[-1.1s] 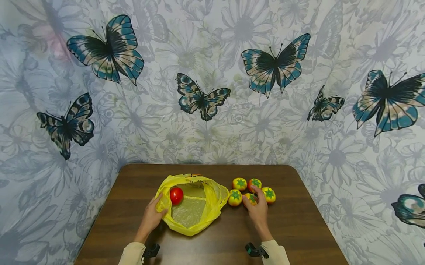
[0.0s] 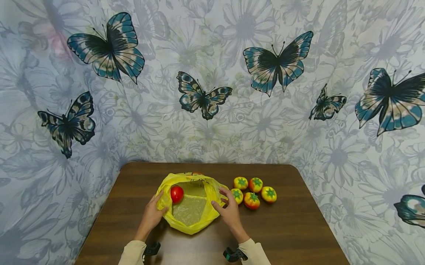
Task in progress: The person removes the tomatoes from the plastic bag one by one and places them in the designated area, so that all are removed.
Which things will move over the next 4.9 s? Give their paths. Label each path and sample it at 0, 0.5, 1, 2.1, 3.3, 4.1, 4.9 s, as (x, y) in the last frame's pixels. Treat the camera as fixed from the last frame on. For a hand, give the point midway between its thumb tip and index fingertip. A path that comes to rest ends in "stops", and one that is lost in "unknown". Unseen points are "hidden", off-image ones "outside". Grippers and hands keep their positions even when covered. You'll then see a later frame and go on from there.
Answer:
red and yellow tomato: (177, 194) (177, 194) (177, 194) (177, 194) (183, 195) (189, 197) (189, 197)
right hand: (215, 196) (201, 199) (190, 198) (178, 196) (181, 196) (187, 198) (188, 198)

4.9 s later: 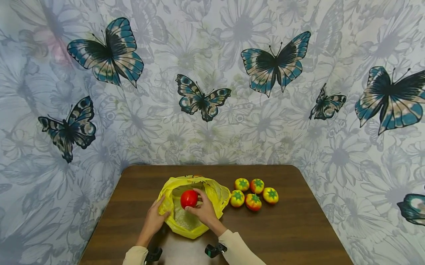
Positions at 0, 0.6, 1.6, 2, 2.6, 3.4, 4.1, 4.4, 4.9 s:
red and yellow tomato: (190, 199) (198, 199) (207, 196) (210, 195) (214, 196) (218, 196) (223, 196) (226, 198) (234, 200)
right hand: (188, 200) (198, 198) (206, 196) (209, 195) (213, 196) (220, 192) (224, 194) (226, 196) (233, 198)

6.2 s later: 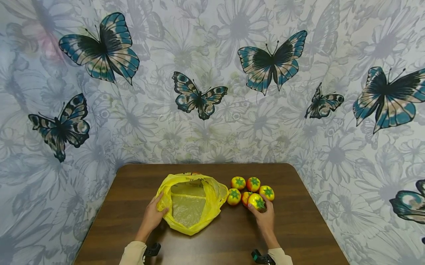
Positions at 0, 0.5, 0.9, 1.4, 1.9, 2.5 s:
red and yellow tomato: (256, 203) (265, 206) stops
right hand: (255, 201) (265, 204) (267, 206) stops

